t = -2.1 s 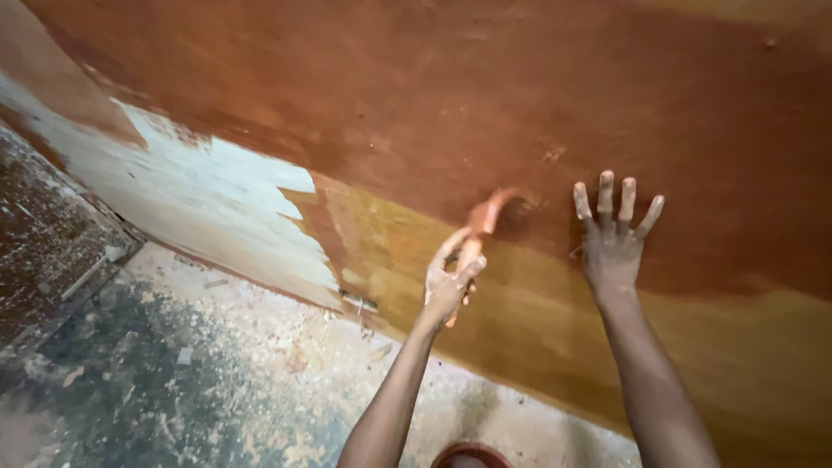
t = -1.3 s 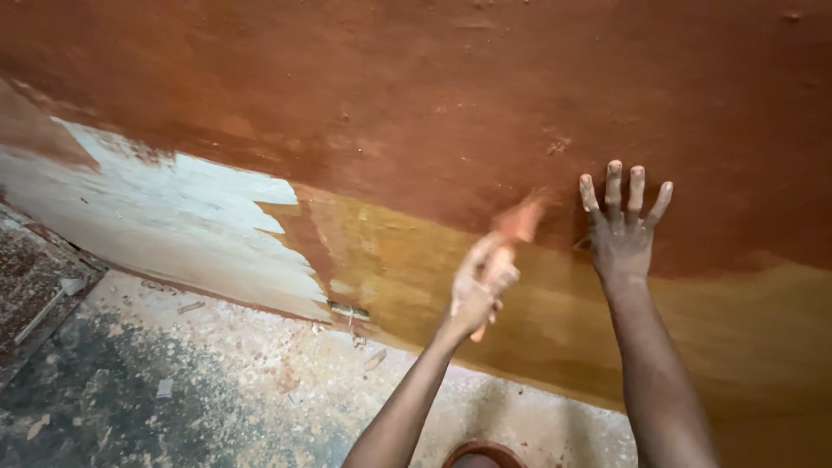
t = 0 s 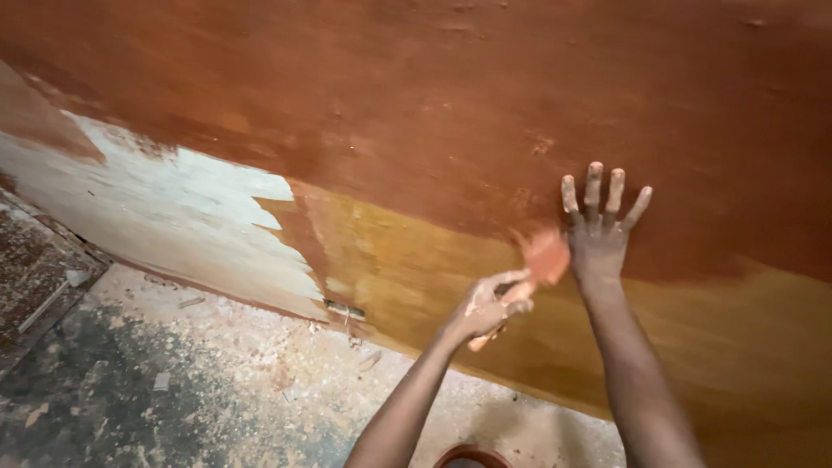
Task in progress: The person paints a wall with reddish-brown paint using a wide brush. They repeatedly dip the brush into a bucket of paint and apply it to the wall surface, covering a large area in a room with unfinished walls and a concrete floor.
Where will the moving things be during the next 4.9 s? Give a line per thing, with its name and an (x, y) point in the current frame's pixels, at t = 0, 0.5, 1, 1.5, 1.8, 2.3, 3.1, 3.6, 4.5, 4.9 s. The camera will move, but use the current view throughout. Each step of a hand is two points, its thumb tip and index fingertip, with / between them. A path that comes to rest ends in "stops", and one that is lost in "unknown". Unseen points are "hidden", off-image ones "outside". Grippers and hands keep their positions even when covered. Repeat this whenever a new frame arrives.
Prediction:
wide orange paintbrush: (529, 279) (476, 228) (513, 182) (500, 280) (546, 134) (496, 260) (498, 246) (504, 225) (484, 257) (519, 114)
left hand: (528, 299)/(526, 264) (493, 258)/(471, 226) (512, 204)/(503, 170) (506, 274)/(493, 261) (532, 171)/(538, 141) (497, 277)/(498, 268) (511, 277)/(506, 259) (500, 254)/(501, 236) (483, 275)/(485, 264) (513, 169)/(512, 130)
right hand: (579, 210)/(571, 178) (594, 220)/(570, 176) (591, 202)/(568, 159) (610, 191)/(592, 138) (600, 201)/(587, 144) (601, 205)/(587, 150) (598, 204)/(587, 150) (598, 205)/(583, 152) (593, 214)/(581, 153) (590, 207)/(580, 154)

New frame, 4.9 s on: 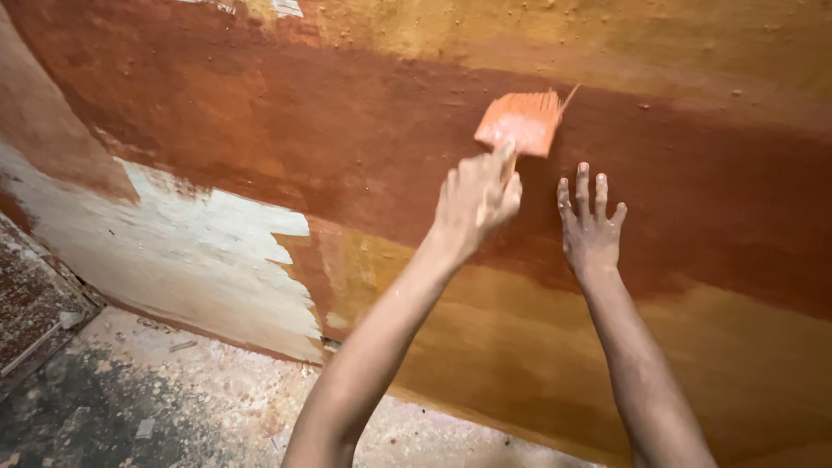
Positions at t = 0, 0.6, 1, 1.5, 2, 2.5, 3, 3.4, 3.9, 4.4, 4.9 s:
wide orange paintbrush: (512, 142) (503, 212) (500, 227) (524, 164) (570, 238) (711, 347) (647, 346) (712, 312) (813, 306) (710, 326) (634, 347)
left hand: (509, 187)/(506, 155) (495, 233)/(496, 224) (502, 256)/(501, 233) (523, 202)/(519, 168) (575, 268)/(562, 247) (686, 320)/(680, 305) (610, 243)/(674, 215) (606, 250)/(667, 222) (618, 249)/(674, 217) (606, 241)/(671, 214) (605, 237)/(664, 211)
right hand: (575, 227)/(564, 181) (579, 221)/(565, 177) (584, 223)/(570, 178) (579, 215)/(569, 166) (586, 286)/(557, 283) (706, 347)/(691, 346) (659, 359)/(665, 324) (698, 351)/(733, 300) (770, 331)/(824, 317) (702, 342)/(725, 320) (628, 368)/(647, 348)

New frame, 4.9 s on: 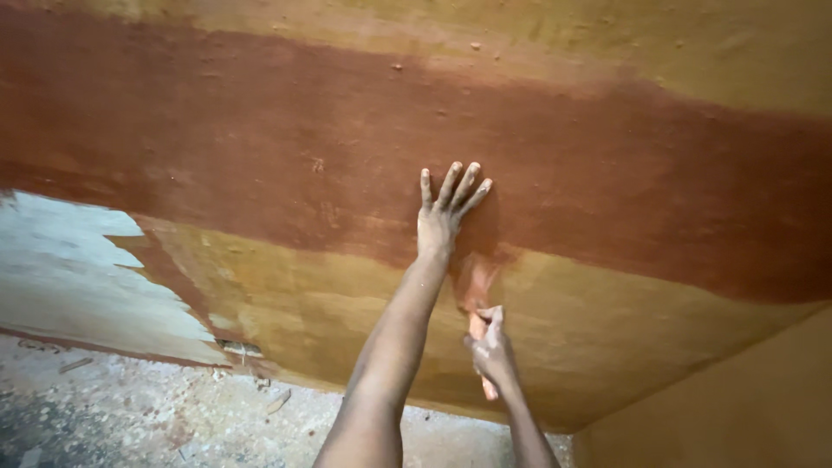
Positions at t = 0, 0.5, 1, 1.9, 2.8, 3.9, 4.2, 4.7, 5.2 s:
wide orange paintbrush: (476, 312) (563, 253) (496, 300) (346, 275) (309, 266) (401, 185) (415, 188) (544, 209) (489, 257)
left hand: (445, 208)/(489, 179) (448, 208)/(491, 180) (451, 208)/(497, 180) (310, 209)/(288, 129) (244, 176)/(260, 122) (274, 201)/(261, 167) (291, 200)/(276, 165) (343, 206)/(333, 173) (449, 273)/(444, 236)
right hand: (471, 333)/(487, 312) (536, 282)/(574, 260) (494, 306)/(503, 294) (340, 300)/(357, 277) (298, 288)/(322, 262) (384, 206)/(421, 186) (389, 208)/(426, 195) (525, 219)/(562, 214) (489, 293)/(508, 265)

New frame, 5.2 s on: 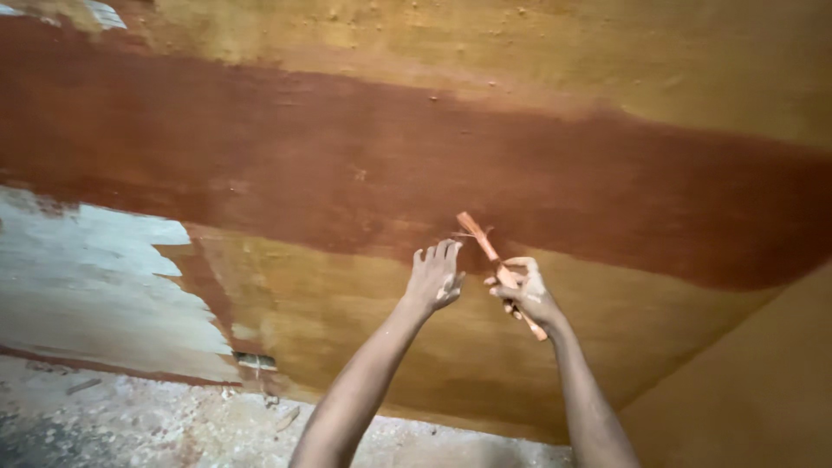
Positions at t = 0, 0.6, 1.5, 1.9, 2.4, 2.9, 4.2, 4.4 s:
wide orange paintbrush: (495, 261) (559, 283) (659, 302) (688, 307) (575, 310) (644, 309) (477, 440) (447, 453)
left hand: (460, 276)/(455, 244) (492, 305)/(491, 271) (581, 298)/(557, 277) (549, 283)/(529, 269) (536, 295)/(516, 285) (500, 304)/(482, 296) outside outside
right hand: (497, 292)/(512, 267) (560, 315)/(566, 307) (640, 336)/(659, 318) (672, 335)/(696, 322) (582, 353)/(593, 324) (619, 327)/(647, 322) outside/(494, 459) outside/(474, 462)

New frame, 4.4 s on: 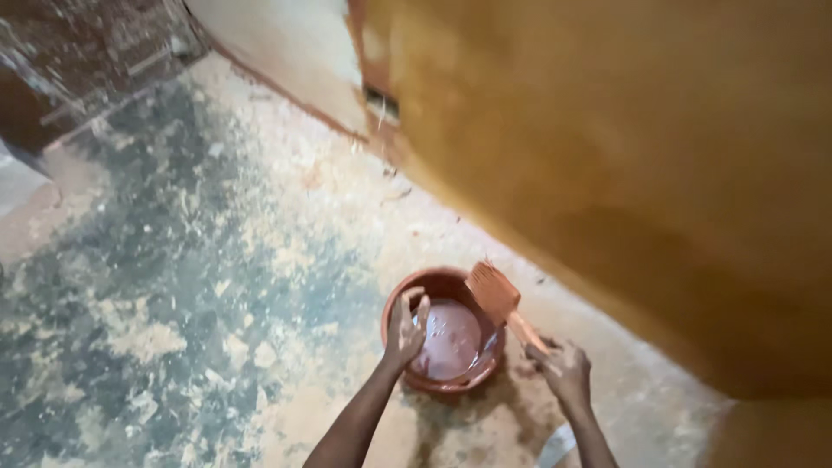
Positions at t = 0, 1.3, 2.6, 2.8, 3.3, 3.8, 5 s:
wide orange paintbrush: (507, 311) (445, 340) (523, 347) (572, 307) outside outside hidden
left hand: (426, 303)/(419, 292) (423, 322)/(426, 307) (467, 334)/(453, 303) (533, 330)/(503, 301) outside outside outside
right hand: (530, 347)/(536, 340) (448, 335)/(455, 329) (575, 381)/(566, 375) (622, 366)/(603, 350) outside outside unknown

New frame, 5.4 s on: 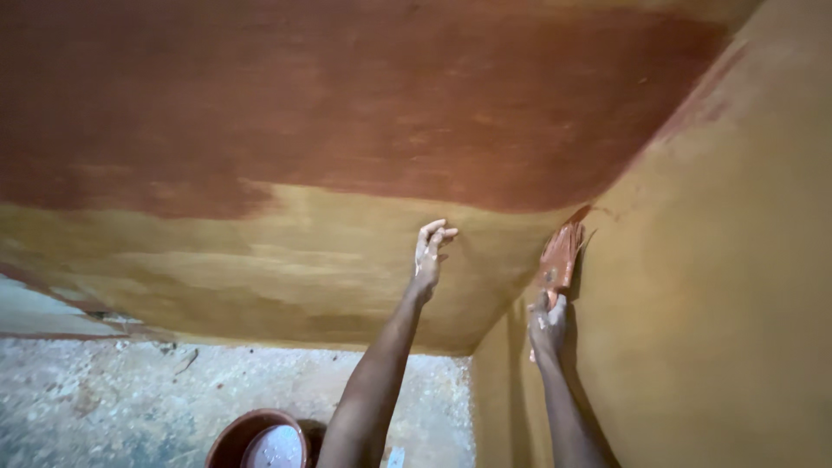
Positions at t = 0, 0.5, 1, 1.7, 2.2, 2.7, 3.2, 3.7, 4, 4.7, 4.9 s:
wide orange paintbrush: (554, 283) (490, 280) (386, 258) (371, 244) (359, 261) (402, 249) (474, 254) (533, 256) (469, 259) (525, 257) (580, 254)
left hand: (439, 231)/(442, 222) (390, 240)/(394, 233) (292, 234)/(298, 226) (273, 220)/(284, 211) (297, 217)/(309, 208) (320, 229)/(330, 224) (336, 235)/(345, 227) (378, 255)/(386, 245) (402, 255)/(409, 247) (450, 238)/(459, 237) (456, 238)/(465, 237)
right hand: (541, 291)/(552, 293) (490, 283)/(475, 288) (384, 262)/(374, 271) (367, 253)/(369, 260) (357, 272)/(370, 270) (391, 276)/(410, 250) (454, 260)/(473, 252) (513, 265)/(533, 263) (486, 307)/(487, 265) (529, 300)/(540, 264) (559, 283)/(584, 263)

